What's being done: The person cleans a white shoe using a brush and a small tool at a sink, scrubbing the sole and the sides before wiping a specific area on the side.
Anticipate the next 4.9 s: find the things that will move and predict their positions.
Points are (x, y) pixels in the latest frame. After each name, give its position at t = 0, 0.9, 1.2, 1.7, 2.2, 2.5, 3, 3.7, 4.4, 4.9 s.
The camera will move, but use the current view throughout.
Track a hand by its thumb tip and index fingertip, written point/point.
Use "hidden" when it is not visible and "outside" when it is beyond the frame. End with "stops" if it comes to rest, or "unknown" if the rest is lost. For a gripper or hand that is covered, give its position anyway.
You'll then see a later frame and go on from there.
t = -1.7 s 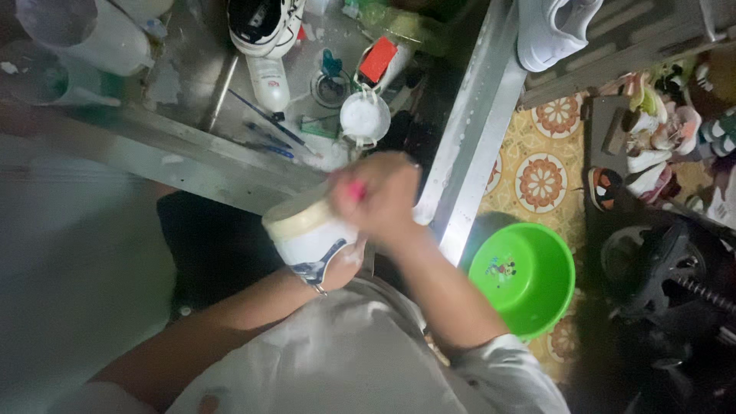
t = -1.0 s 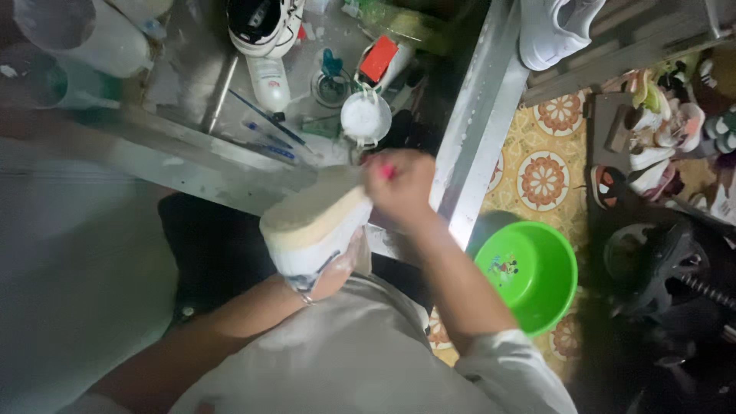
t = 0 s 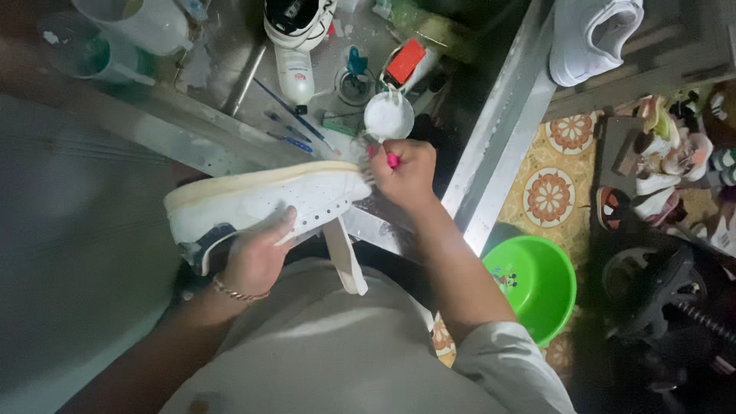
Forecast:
white sneaker with navy heel tab: (265, 207) (278, 186) (275, 178) (273, 181) (281, 171) (287, 157) (325, 143) (332, 139) (328, 144) (347, 131)
pink scrub brush: (377, 159) (373, 170) (381, 176) (382, 186) (385, 184) (410, 172) (382, 103) (444, 133) (447, 131) (464, 135)
left hand: (293, 216)/(302, 206) (359, 216)/(346, 191) (364, 211)/(351, 188) (361, 202)/(345, 202) (363, 195)/(351, 187) (376, 180)/(356, 162) (380, 179)/(369, 145) (419, 134)/(409, 128) (421, 147)/(395, 117) (428, 140)/(413, 117)
right hand: (376, 147)/(395, 173) (357, 173)/(381, 198) (369, 172)/(393, 197) (378, 182)/(396, 212) (396, 175)/(406, 200) (407, 166)/(413, 199) (375, 89)/(379, 99) (435, 124)/(444, 169) (445, 127)/(451, 162) (462, 135)/(461, 172)

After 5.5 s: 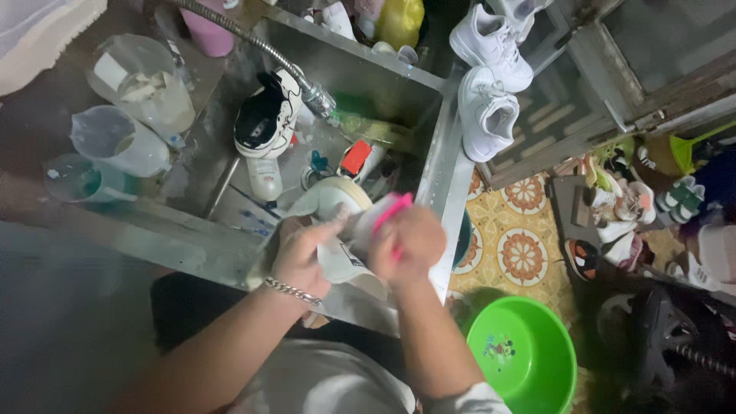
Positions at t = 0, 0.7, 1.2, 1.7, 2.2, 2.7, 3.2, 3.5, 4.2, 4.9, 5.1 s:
white sneaker with navy heel tab: (322, 213) (261, 207) (259, 212) (281, 212) (278, 218) (280, 216) (267, 213) (274, 241) (263, 231) (272, 232) (272, 232)
pink scrub brush: (385, 219) (350, 195) (361, 188) (329, 201) (321, 199) (321, 198) (314, 203) (368, 192) (378, 178) stops
pink toothbrush: hidden hidden hidden hidden hidden hidden hidden hidden hidden (403, 175) (379, 168)
left hand: (344, 219)/(344, 208) (239, 195)/(247, 174) (230, 188)/(251, 178) (275, 184)/(285, 167) (261, 188)/(281, 167) (258, 196)/(277, 174) (252, 198)/(269, 173) (252, 232)/(268, 213) (250, 236)/(259, 204) (249, 215)/(268, 205) (253, 208)/(272, 202)
right hand: (388, 221)/(393, 248) (356, 178)/(355, 196) (365, 180)/(362, 197) (335, 191)/(337, 222) (336, 182)/(331, 219) (323, 187)/(327, 223) (324, 192)/(325, 224) (395, 171)/(383, 178) (384, 214)/(387, 220) (403, 178)/(398, 179) (366, 183)/(364, 176)

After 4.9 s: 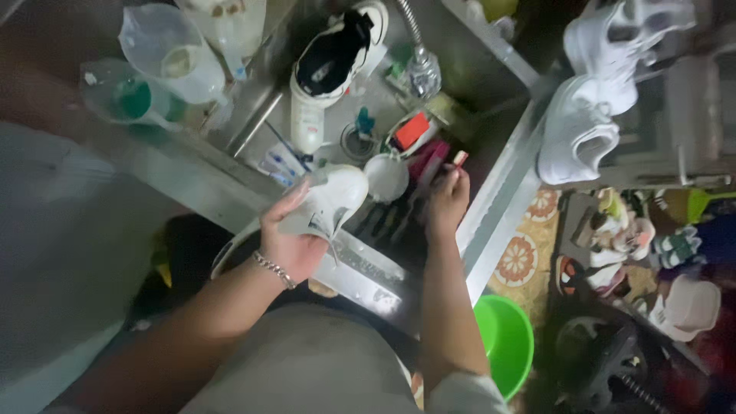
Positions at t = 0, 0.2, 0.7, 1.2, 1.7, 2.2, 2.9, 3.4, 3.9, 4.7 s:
white sneaker with navy heel tab: (322, 205) (320, 204) (275, 228) (269, 237) (318, 211) (320, 213) (319, 218) stops
pink toothbrush: (455, 167) (444, 161) (174, 84) (300, 132) (388, 166) (353, 215) (373, 210) (357, 222) (355, 214) (379, 183)
left hand: (304, 182)/(323, 173) (308, 173)/(326, 169) (317, 178)/(345, 172) (319, 173)/(343, 166) (317, 183)/(346, 185) (300, 171)/(341, 177) (309, 171)/(346, 185) (311, 167)/(346, 180) (318, 165)/(336, 182) (321, 162)/(365, 185)
right hand: (456, 171)/(448, 169) (426, 173)/(424, 162) (216, 97)/(215, 95) (173, 86)/(187, 99) (397, 188)/(396, 179) (373, 230)/(380, 228) (388, 225)/(387, 227) (379, 228)/(381, 232) (378, 221)/(380, 224) (392, 185)/(396, 191)

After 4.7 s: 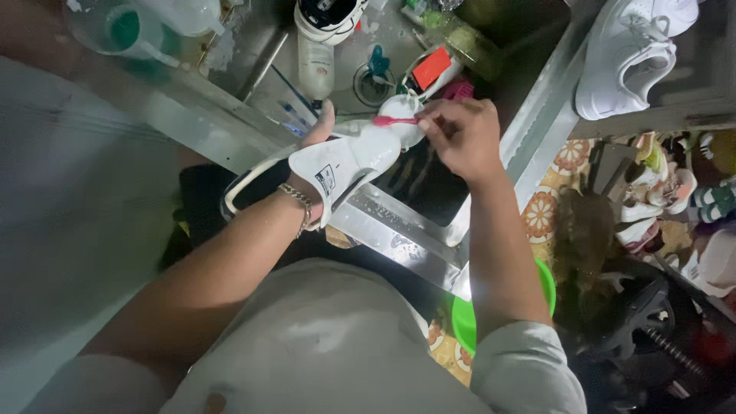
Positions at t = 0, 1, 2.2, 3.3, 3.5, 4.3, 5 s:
pink toothbrush: (398, 121) (394, 161) (387, 175) (398, 157) (407, 149) (378, 156) (384, 164)
left hand: (334, 100)/(382, 128) (332, 99)/(373, 125) (308, 110)/(347, 140) (332, 92)/(369, 127) (339, 87)/(363, 123) (330, 155)/(345, 157) (329, 226)/(363, 185)
right hand: (412, 123)/(417, 130) (411, 166)/(410, 171) (401, 176)/(403, 179) (409, 171)/(411, 178) (411, 166)/(414, 170) (395, 174)/(398, 179) (391, 186)/(394, 192)

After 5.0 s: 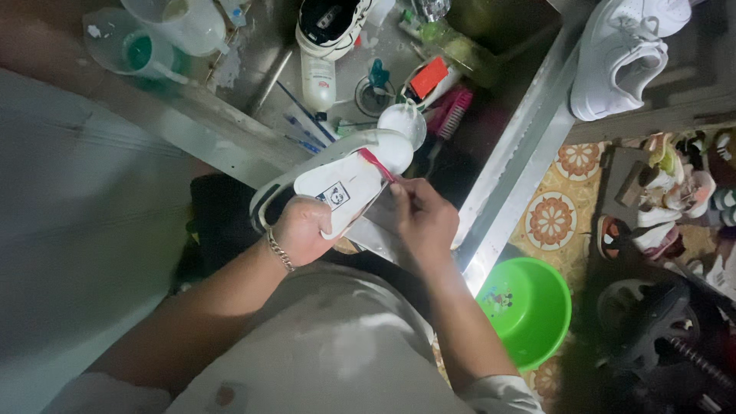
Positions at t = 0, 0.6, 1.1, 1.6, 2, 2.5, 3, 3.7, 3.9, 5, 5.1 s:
white sneaker with navy heel tab: (339, 182) (344, 180) (349, 178) (347, 171) (339, 173) (339, 167) stops
pink toothbrush: (379, 167) (363, 172) (335, 195) (352, 193) (357, 202) (338, 209) (369, 190) (356, 194) (396, 163) (373, 186) (375, 179)
left hand: (328, 228)/(359, 188) (338, 224)/(329, 236) (344, 222)/(336, 235) (328, 221)/(348, 188) (316, 210)/(357, 137) (311, 205)/(350, 137) (315, 205)/(348, 146) (311, 207)/(349, 150) (307, 208)/(344, 150) (312, 207)/(348, 146) (316, 204)/(342, 153)
right hand: (387, 188)/(390, 194) (373, 194)/(370, 199) (362, 208)/(362, 212) (378, 203)/(375, 212) (370, 216)/(370, 223) (364, 218)/(366, 228) (377, 204)/(376, 210) (382, 204)/(382, 212) (413, 183)/(416, 187) (383, 204)/(384, 212) (386, 198)/(387, 205)

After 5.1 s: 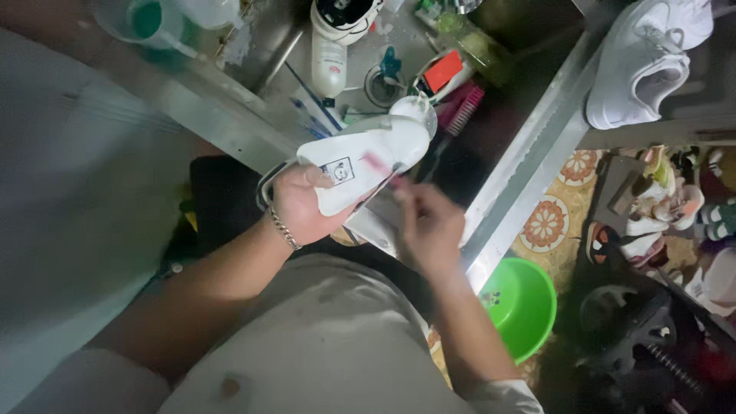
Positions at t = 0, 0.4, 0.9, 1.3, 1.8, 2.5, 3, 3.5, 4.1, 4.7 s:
pink toothbrush: (386, 173) (343, 205) (354, 196) (351, 185) (349, 200) (381, 182) (377, 186) (370, 182) (404, 159) (421, 150)
left hand: (324, 195)/(354, 143) (334, 156)/(359, 135) (334, 154)/(353, 139) (330, 144)/(364, 134) (322, 145)/(360, 136) (321, 143)/(356, 130) (320, 146)/(351, 134) (317, 151)/(348, 134) (316, 142)/(361, 131) (321, 137)/(370, 134)
right hand: (396, 194)/(396, 200) (371, 201)/(368, 207) (383, 194)/(382, 202) (366, 188)/(372, 201) (376, 201)/(375, 209) (390, 196)/(390, 205) (385, 206)/(384, 213) (390, 197)/(392, 206) (421, 175)/(422, 181) (425, 172)/(429, 176)

